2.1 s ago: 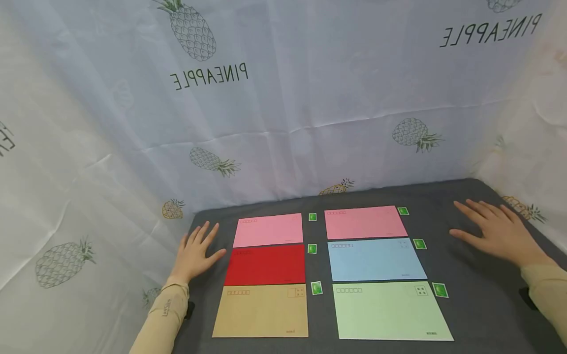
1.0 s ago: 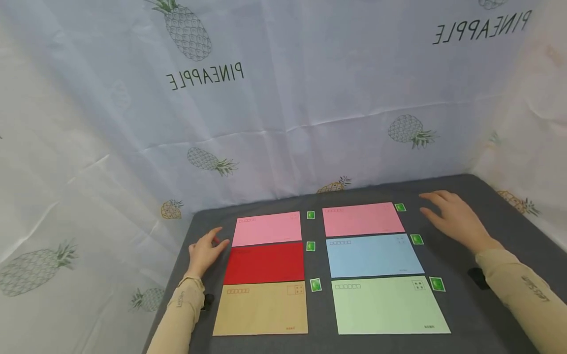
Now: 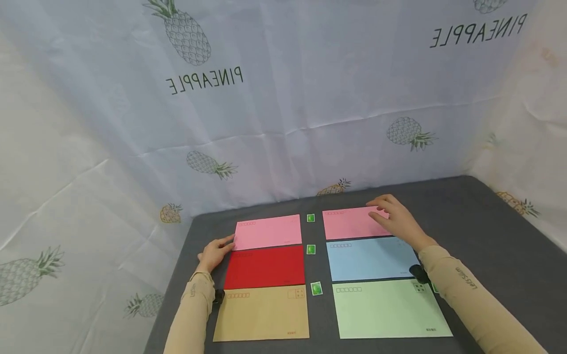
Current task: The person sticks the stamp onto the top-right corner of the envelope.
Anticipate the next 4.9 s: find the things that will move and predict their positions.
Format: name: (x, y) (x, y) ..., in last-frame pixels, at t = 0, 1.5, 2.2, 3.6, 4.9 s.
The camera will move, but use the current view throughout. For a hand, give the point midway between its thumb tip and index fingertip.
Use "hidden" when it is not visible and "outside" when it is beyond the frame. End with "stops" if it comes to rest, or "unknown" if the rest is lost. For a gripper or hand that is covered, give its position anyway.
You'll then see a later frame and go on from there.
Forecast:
green postage stamp: (310, 217) (310, 217) (310, 217) (306, 217) (287, 221)
right hand: (371, 211) (317, 205) (313, 216) (311, 214) (291, 218)

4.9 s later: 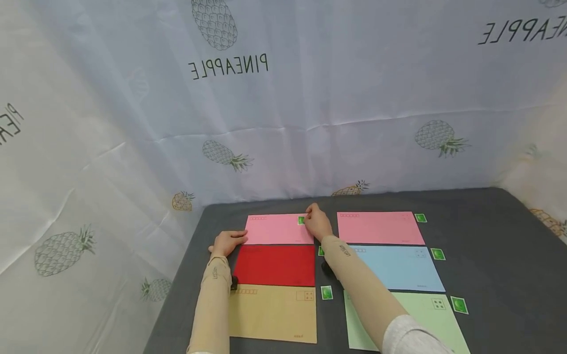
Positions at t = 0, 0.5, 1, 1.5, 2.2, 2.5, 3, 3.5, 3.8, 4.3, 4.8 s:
left hand: (243, 236) (243, 236) (243, 236) (243, 236) (243, 236) (243, 235) (243, 231) (261, 222) (276, 219) (300, 219) (323, 223)
right hand: (306, 217) (306, 215) (305, 215) (305, 215) (306, 214) (305, 214) (303, 211) (303, 209) (313, 210) (332, 207) (356, 209)

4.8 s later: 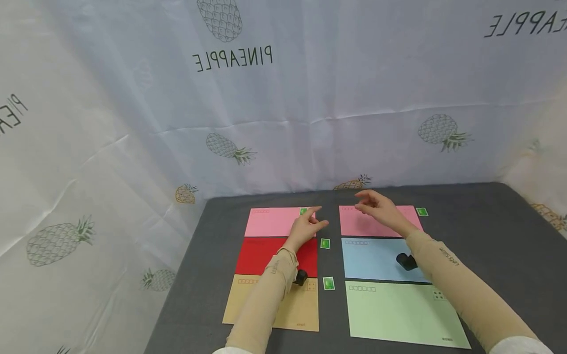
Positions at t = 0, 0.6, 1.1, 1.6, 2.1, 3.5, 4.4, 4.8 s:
green postage stamp: (422, 211) (422, 211) (422, 211) (422, 211) (422, 211) (422, 211) (403, 208) (401, 210)
left hand: (325, 216) (344, 220) (347, 221) stops
right hand: (358, 202) (391, 202) (412, 205) (422, 201) (428, 209) (432, 211) (411, 207) (409, 209)

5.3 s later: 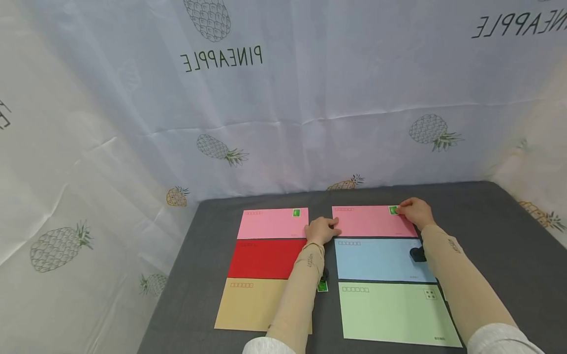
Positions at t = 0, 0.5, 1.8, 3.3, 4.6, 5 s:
right hand: (403, 209) (403, 209) (401, 210) (402, 213) (401, 206) (392, 203)

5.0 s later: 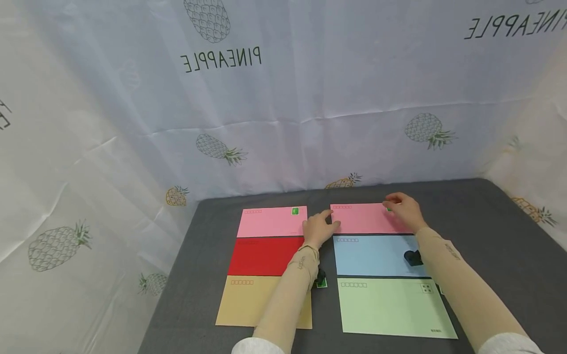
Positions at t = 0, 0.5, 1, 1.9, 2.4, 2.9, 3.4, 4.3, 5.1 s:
left hand: (337, 217) (328, 216) (319, 218) (283, 228) (254, 241) (236, 254) (235, 263) stops
right hand: (389, 201) (374, 203) (353, 209) (325, 226) (318, 236) (314, 241) stops

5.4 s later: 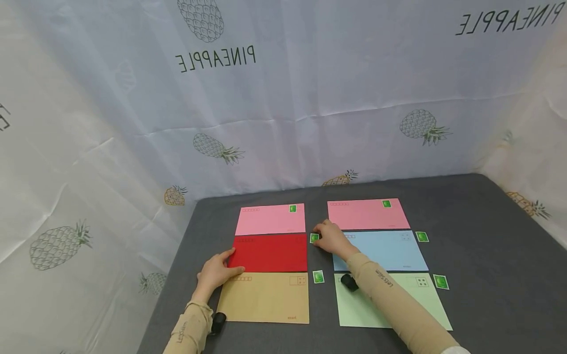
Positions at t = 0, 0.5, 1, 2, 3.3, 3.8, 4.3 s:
green postage stamp: (315, 238) (315, 238) (315, 239) (312, 238) (292, 238) stops
right hand: (314, 240) (314, 242) (316, 242) (314, 238) (293, 239) stops

